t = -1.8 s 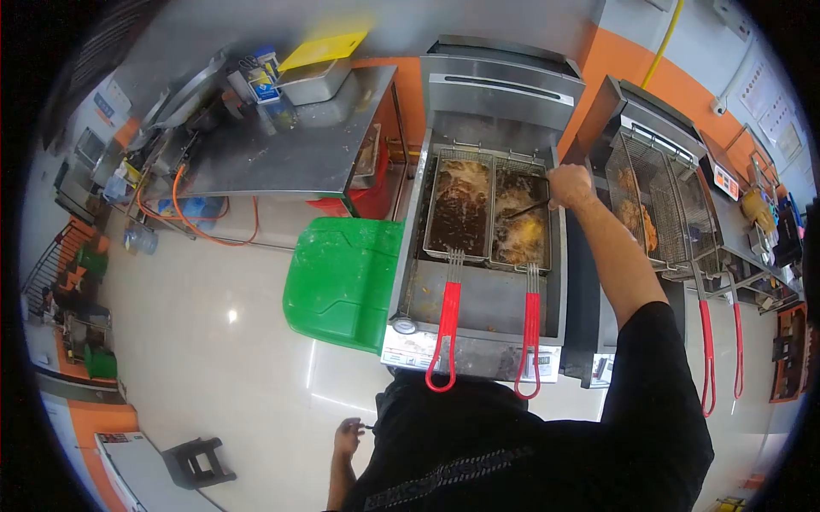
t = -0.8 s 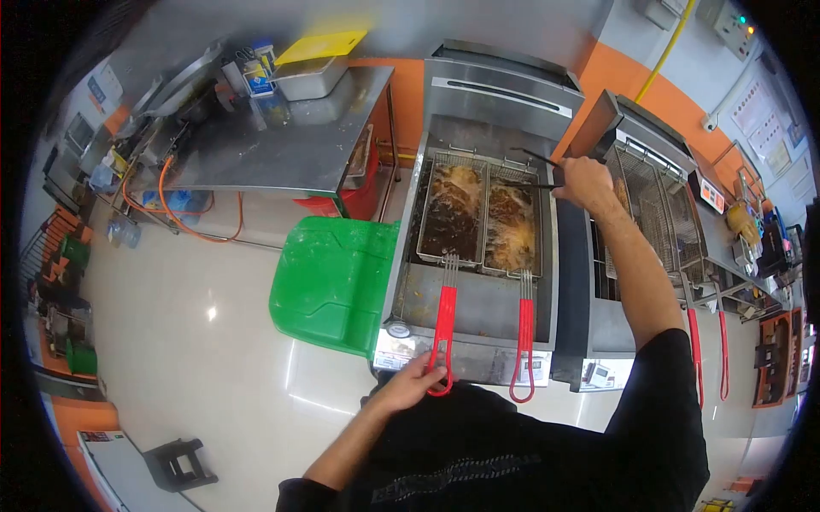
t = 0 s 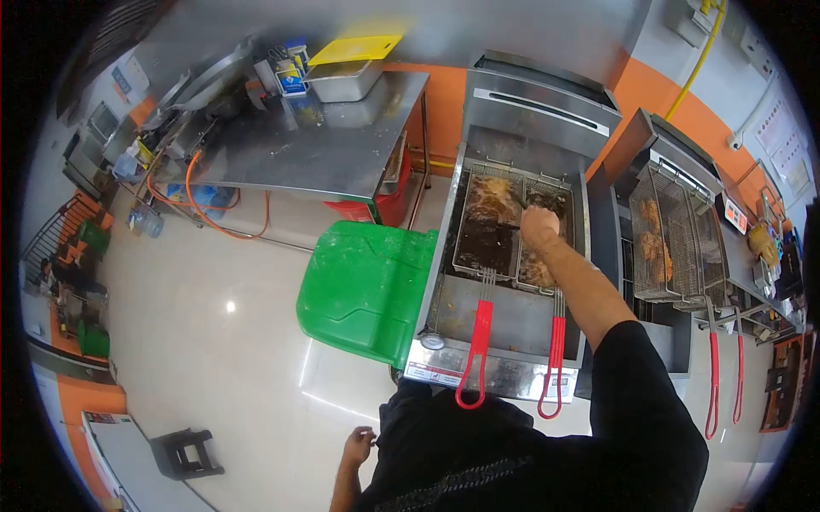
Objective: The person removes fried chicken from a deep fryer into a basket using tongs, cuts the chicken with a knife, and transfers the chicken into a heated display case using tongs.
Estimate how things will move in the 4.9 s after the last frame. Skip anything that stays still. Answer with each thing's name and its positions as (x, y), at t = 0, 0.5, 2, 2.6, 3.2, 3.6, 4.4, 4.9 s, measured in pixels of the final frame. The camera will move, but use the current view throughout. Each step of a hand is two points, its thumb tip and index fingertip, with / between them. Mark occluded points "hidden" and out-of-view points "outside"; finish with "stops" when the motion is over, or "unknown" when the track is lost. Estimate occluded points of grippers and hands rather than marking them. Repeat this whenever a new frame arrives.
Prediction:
black tongs: (515, 215) (517, 230) (533, 249) (549, 235) (552, 219) (529, 202) (513, 203) (520, 204)
left hand: (371, 431)/(371, 428) (362, 446)/(363, 447) (363, 439)/(365, 439) (367, 444)/(365, 443) (370, 434)/(370, 431) (358, 450)/(355, 447) (355, 441)/(355, 441) (353, 445)/(354, 445)
right hand: (520, 233)/(531, 223) (535, 252)/(550, 239) (562, 265)/(564, 236) (571, 247)/(576, 235) (568, 236)/(572, 228) (531, 221)/(542, 216) (534, 221)/(543, 209) (537, 220)/(547, 205)

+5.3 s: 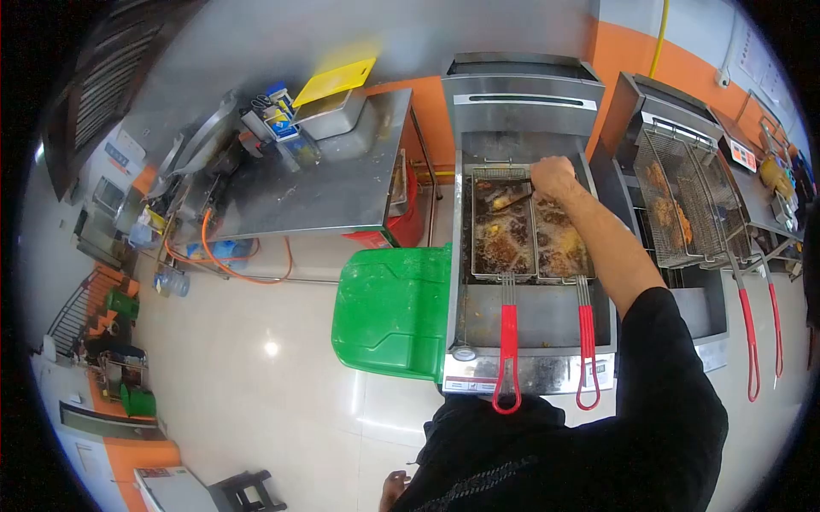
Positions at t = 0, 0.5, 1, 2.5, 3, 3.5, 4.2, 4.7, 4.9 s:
black tongs: (515, 192) (509, 187) (510, 187) (655, 248) (683, 253) (703, 282) (751, 260) (782, 229) (782, 230)
small fried chicken piece: (501, 201) (494, 192) (487, 184) (505, 206) (523, 202) (534, 216) (614, 230) (656, 239) (669, 242)
left hand: (408, 475)/(404, 471) (403, 474)/(404, 474) (403, 466)/(405, 466) (431, 427)/(430, 425) (435, 424)/(434, 423) (438, 418)/(436, 416) (424, 431)/(424, 430) (417, 451)/(416, 448) (451, 472)/(448, 470)
right hand: (538, 200)/(543, 179) (518, 197)/(523, 184) (537, 204)/(541, 188) (607, 256)/(611, 246) (627, 255)/(629, 235) (632, 266)/(628, 265) (750, 275)/(759, 250) (791, 249)/(796, 210) (789, 244)/(791, 204)

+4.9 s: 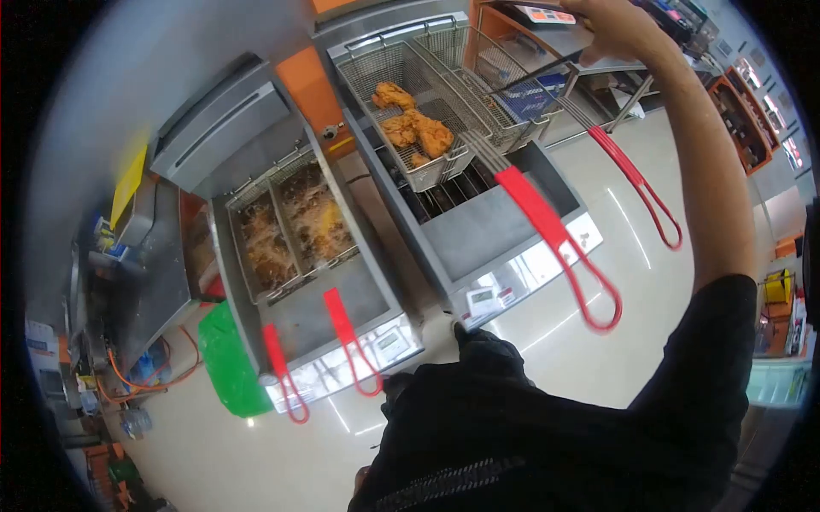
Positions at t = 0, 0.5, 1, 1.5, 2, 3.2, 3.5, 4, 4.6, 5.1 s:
black tongs: (545, 45) (538, 71) (511, 51) (454, 62) (442, 69) outside hidden hidden hidden hidden
left hand: (373, 465)/(373, 464) (413, 463)/(414, 461) (420, 446)/(421, 447) (429, 449)/(430, 449) (390, 462)/(391, 460) outside outside outside/(411, 511) outside outside
right hand: (587, 58)/(560, 3) (563, 73)/(531, 36) (520, 9)/outside (454, 38)/(436, 20) (451, 55)/(420, 20) (271, 476)/(254, 472) (278, 497)/(259, 490) outside outside (212, 460)/(215, 459)

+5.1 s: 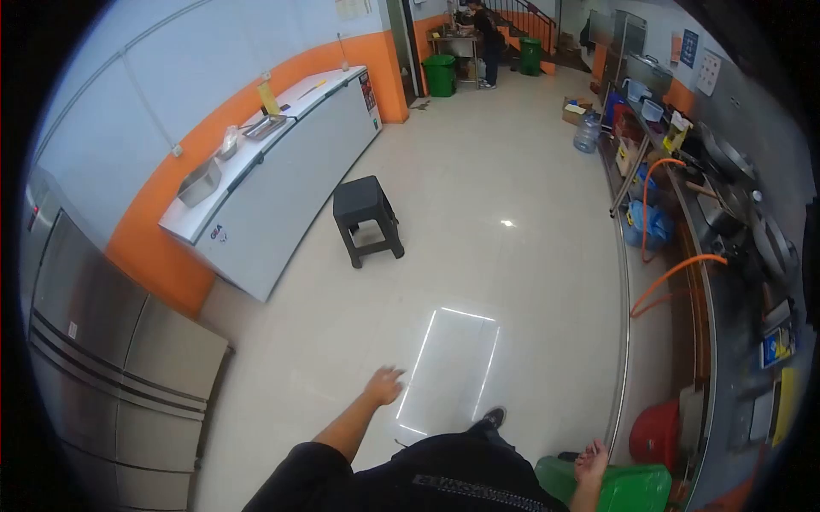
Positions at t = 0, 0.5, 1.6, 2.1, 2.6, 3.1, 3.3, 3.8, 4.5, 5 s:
yellow-handled knife: hidden hidden (314, 87) (314, 87) (314, 87) (310, 91) (311, 92) (335, 111) (329, 162) (405, 261)
left hand: (402, 385)/(406, 371) (391, 371)/(391, 373) (403, 174)/(405, 181) (343, 125)/(343, 129) (367, 145)/(367, 148) (354, 121)/(357, 125) (356, 121)/(358, 126) (430, 133)/(434, 138) (458, 140)/(461, 145) (485, 164)/(485, 166)
right hand: (600, 437)/(597, 436) (516, 209)/(515, 208) (475, 107)/(477, 110) (425, 112)/(427, 114) (346, 80)/(345, 80) (324, 83)/(320, 83) (326, 84)/(323, 84) (350, 107)/(346, 107) (340, 159)/(335, 162) (395, 232)/(393, 235)

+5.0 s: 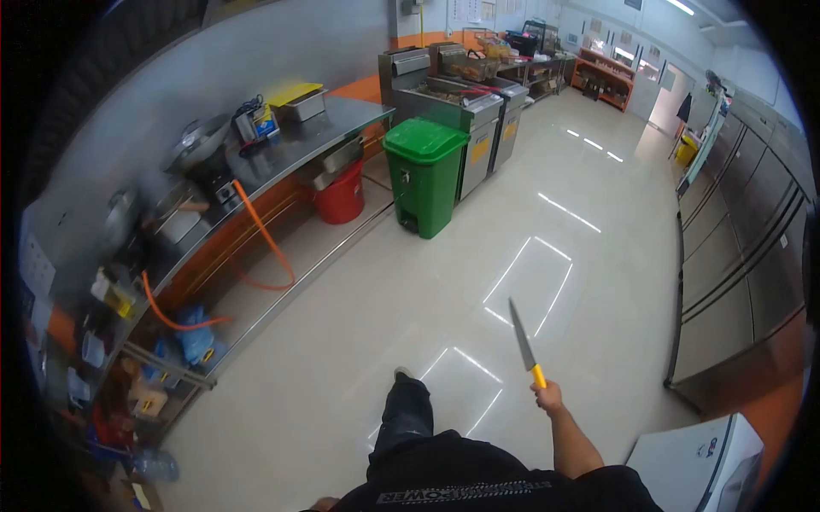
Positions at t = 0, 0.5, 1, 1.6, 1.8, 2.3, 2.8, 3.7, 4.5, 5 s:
yellow-handled knife: (527, 348) (550, 362) (577, 260) (583, 134) (590, 111) (547, 59) (498, 52) (487, 62) (491, 62) (501, 58)
left hand: (336, 496)/(336, 496) (365, 233)/(365, 237) (438, 229)/(436, 235) (492, 158)/(491, 163) (503, 145)/(503, 149) (524, 80)/(525, 84) (509, 58)/(509, 55) (515, 60)/(514, 61) stops
right hand: (532, 386)/(534, 388) (543, 379)/(545, 386) (575, 270)/(578, 277) (583, 138)/(583, 140) (589, 115)/(590, 116) (561, 55)/(561, 53) (509, 42)/(506, 41) (494, 50)/(490, 48) (498, 49)/(492, 47) (503, 44)/(497, 43)

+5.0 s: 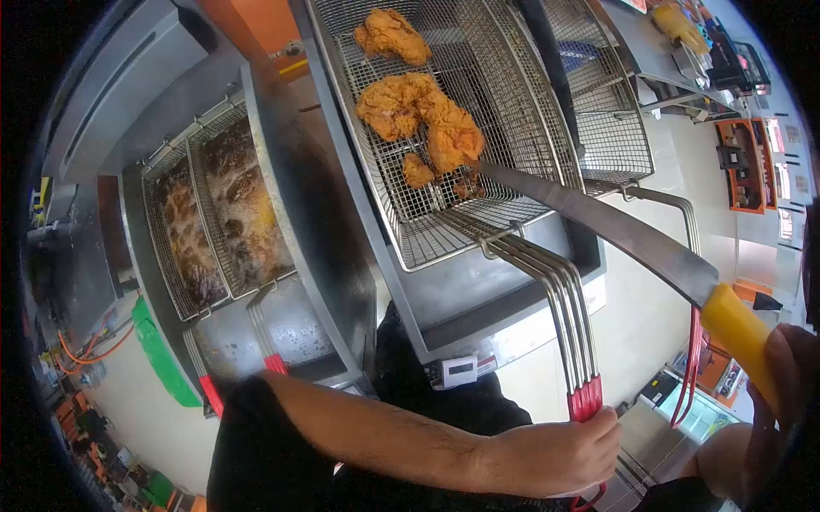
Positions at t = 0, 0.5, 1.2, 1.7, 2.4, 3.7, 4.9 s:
yellow-handled knife: (653, 250) (629, 246) (602, 283) (637, 248) (665, 257) (577, 59) (616, 21)
right hand: (747, 372)/(769, 335) (713, 347)/(729, 312) (681, 447)/(665, 451) (760, 338)/(773, 340) unknown

